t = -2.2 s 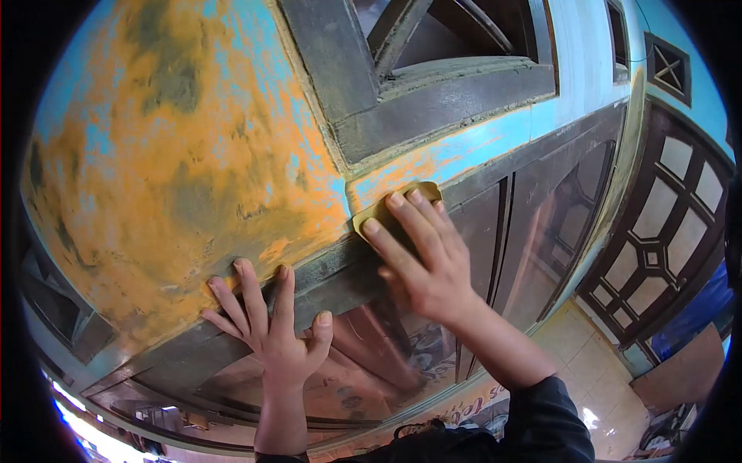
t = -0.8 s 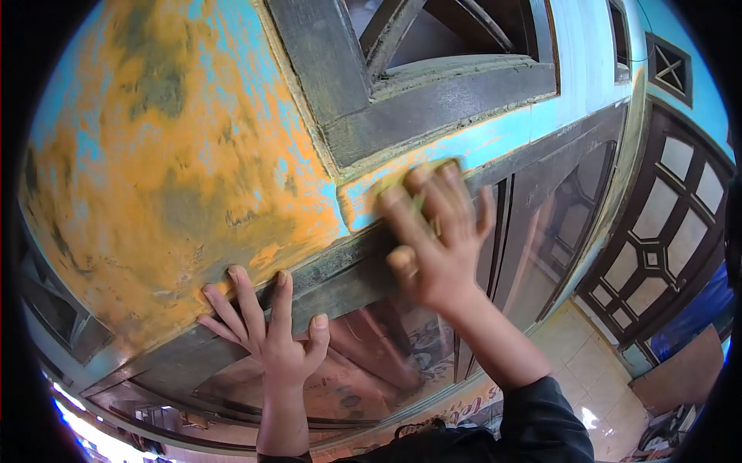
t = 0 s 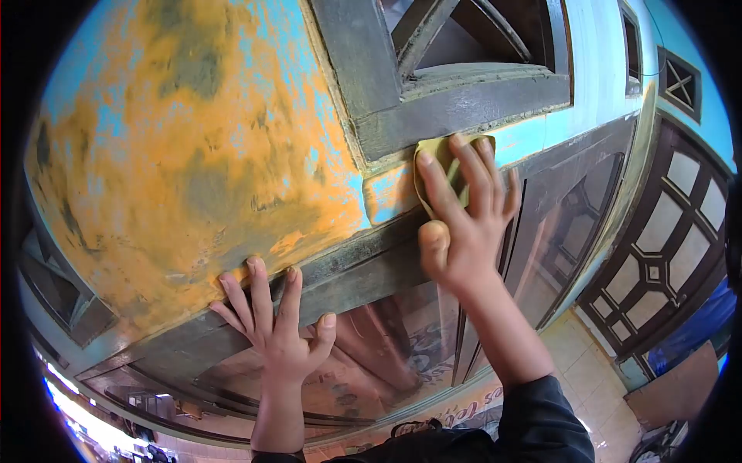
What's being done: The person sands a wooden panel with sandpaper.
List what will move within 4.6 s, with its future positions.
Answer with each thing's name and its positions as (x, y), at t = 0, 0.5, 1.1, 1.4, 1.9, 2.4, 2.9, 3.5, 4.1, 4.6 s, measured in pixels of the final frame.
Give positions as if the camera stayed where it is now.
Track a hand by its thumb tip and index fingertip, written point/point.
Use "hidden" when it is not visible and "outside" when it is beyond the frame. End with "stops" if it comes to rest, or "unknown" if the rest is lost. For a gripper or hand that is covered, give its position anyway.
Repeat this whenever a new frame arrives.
olive-yellow folded sandpaper: (452, 171) (446, 183) (461, 188) (421, 207) (334, 237) (241, 298) (211, 316) (232, 310) (216, 299) (225, 194)
left hand: (326, 312)/(291, 269) (325, 314)/(288, 272) (328, 303)/(288, 264) (323, 314)/(286, 272) (177, 342)/(148, 318) (174, 348)/(149, 322) (176, 350)/(149, 324) (176, 351)/(147, 323) (179, 348)/(149, 322) (183, 320)/(141, 277)
right hand: (418, 229)/(413, 161) (418, 235)/(413, 173) (427, 237)/(437, 178) (378, 271)/(388, 206) (299, 273)/(314, 210) (225, 324)/(222, 280) (206, 346)/(191, 310) (218, 354)/(217, 301) (212, 346)/(196, 291) (210, 260)/(203, 177)

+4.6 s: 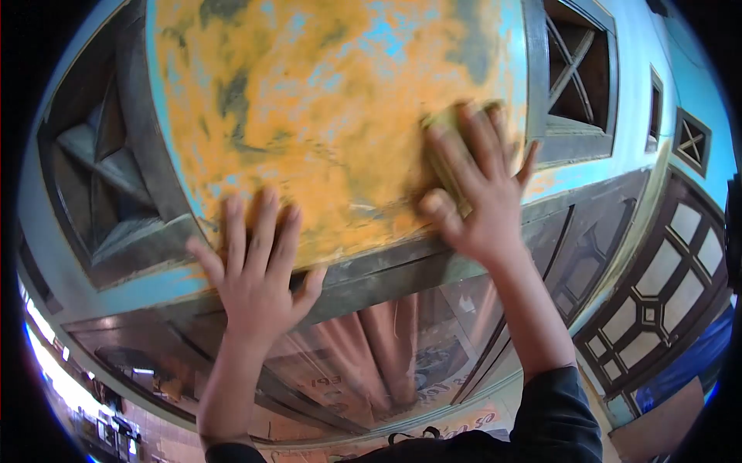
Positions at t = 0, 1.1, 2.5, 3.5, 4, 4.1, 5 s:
olive-yellow folded sandpaper: (464, 150) (425, 90) (380, 153) (459, 53) (423, 25) (422, 25) outside
left hand: (316, 265)/(286, 205) (284, 171)/(269, 97) (285, 196)/(264, 119) (282, 194)/(261, 119) (280, 199)/(261, 123) (280, 200)/(259, 125) (325, 11)/outside
right hand: (417, 199)/(431, 131) (386, 153)/(377, 75) (369, 220)/(347, 154) (405, 86)/(424, 17) (418, 54)/(399, 16) (430, 54)/(418, 23) (492, 105)/(462, 74)

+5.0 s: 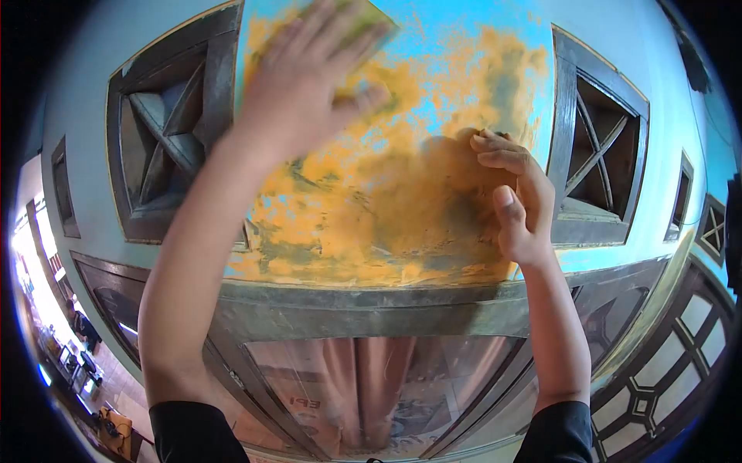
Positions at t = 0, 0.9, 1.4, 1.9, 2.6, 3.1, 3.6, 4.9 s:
olive-yellow folded sandpaper: (348, 32) outside outside outside (432, 31) (373, 31) (456, 40) outside
left hand: (385, 84)/(382, 18) (393, 26)/outside outside outside (453, 96)/(475, 28) (416, 90)/(421, 16) (483, 121)/(496, 46) (455, 65)/outside
right hand: (497, 190)/(483, 159) (496, 165)/(504, 117) (509, 99)/(520, 58) (528, 101)/(533, 60) (533, 101)/(529, 64) (503, 83)/(498, 41) (537, 64)/(549, 25) (507, 75)/(519, 38)

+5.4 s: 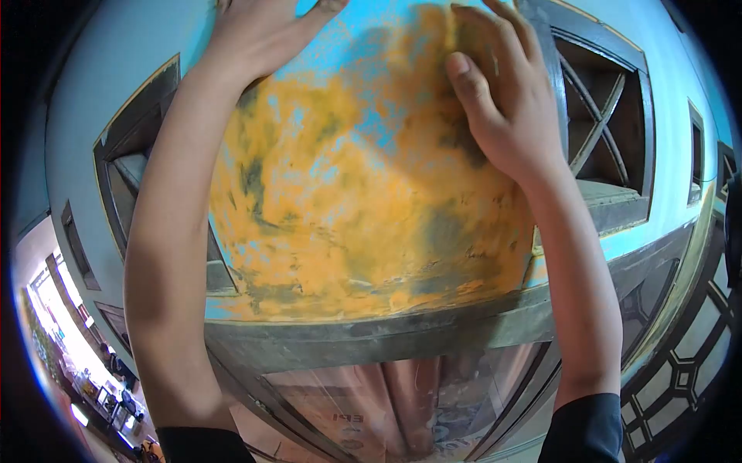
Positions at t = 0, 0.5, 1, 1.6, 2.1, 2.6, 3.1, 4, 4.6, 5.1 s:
olive-yellow folded sandpaper: (334, 20) (339, 39) (344, 60) (335, 57) (328, 55) (316, 32) (334, 42) hidden hidden (312, 268)
left hand: outside (389, 47)/outside (425, 171)/(413, 50) (364, 19)/outside (435, 135)/(389, 18) (372, 131)/(379, 40) (425, 93)/(383, 6) (425, 67)/outside (414, 16)/outside (373, 314)/(349, 257)
right hand: (465, 61)/(471, 7) (464, 53)/(474, 11) (461, 52)/(465, 12) (457, 56)/(460, 13) (459, 54)/(464, 13) (454, 72)/(455, 15) (467, 63)/(469, 12) (483, 161)/(475, 106) (469, 245)/(474, 193) (471, 251)/(479, 202)

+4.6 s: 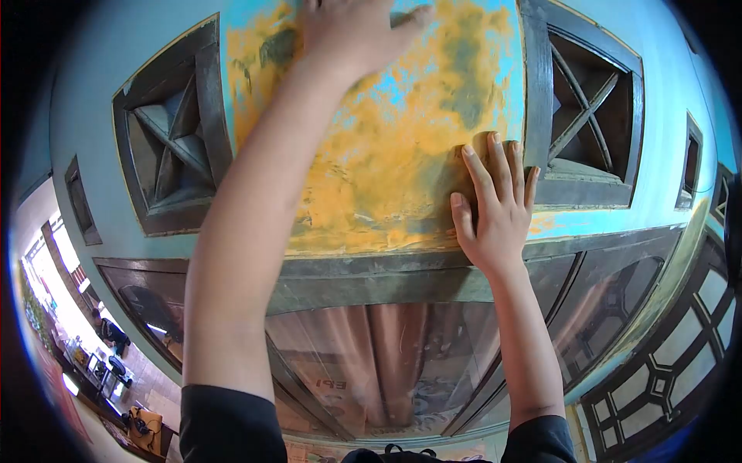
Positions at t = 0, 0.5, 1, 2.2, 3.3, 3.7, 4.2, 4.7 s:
olive-yellow folded sandpaper: hidden (323, 203) (273, 143) (270, 220) (219, 240) (222, 231) (283, 190) (294, 187)
left hand: (430, 6)/outside (372, 248)/(356, 196) (324, 188)/(303, 133) (317, 263)/(296, 219) (264, 269)/(233, 232) (272, 260)/(238, 221) (312, 236)/(313, 194) (272, 207)/(280, 193)
right hand: (459, 193)/(466, 149) (460, 199)/(469, 157) (459, 197)/(468, 157) (458, 205)/(476, 165) (426, 249)/(467, 211) (427, 253)/(468, 214) (410, 255)/(439, 210) (305, 243)/(280, 199)

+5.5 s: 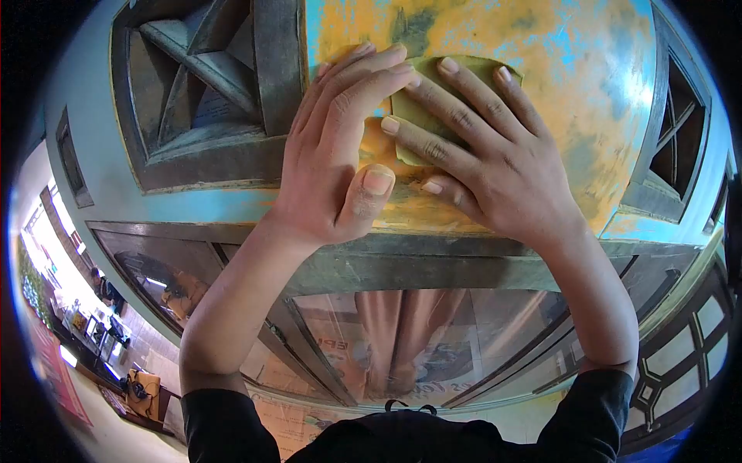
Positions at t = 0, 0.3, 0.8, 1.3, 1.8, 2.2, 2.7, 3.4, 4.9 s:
olive-yellow folded sandpaper: (454, 110) (452, 131) (545, 92) (546, 95) (547, 96) (547, 95) (523, 85) (485, 82) (369, 107)
left hand: (395, 174)/(402, 68) (407, 155)/(408, 63) (400, 138)/(410, 70) (403, 139)/(412, 72) (403, 140)/(411, 73) (386, 132)/(411, 72) (377, 180)/(385, 127) (361, 203)/(346, 143) (325, 241)/(311, 187)
right hand: (421, 188)/(390, 123) (428, 221)/(403, 150) (494, 159)/(490, 91) unknown

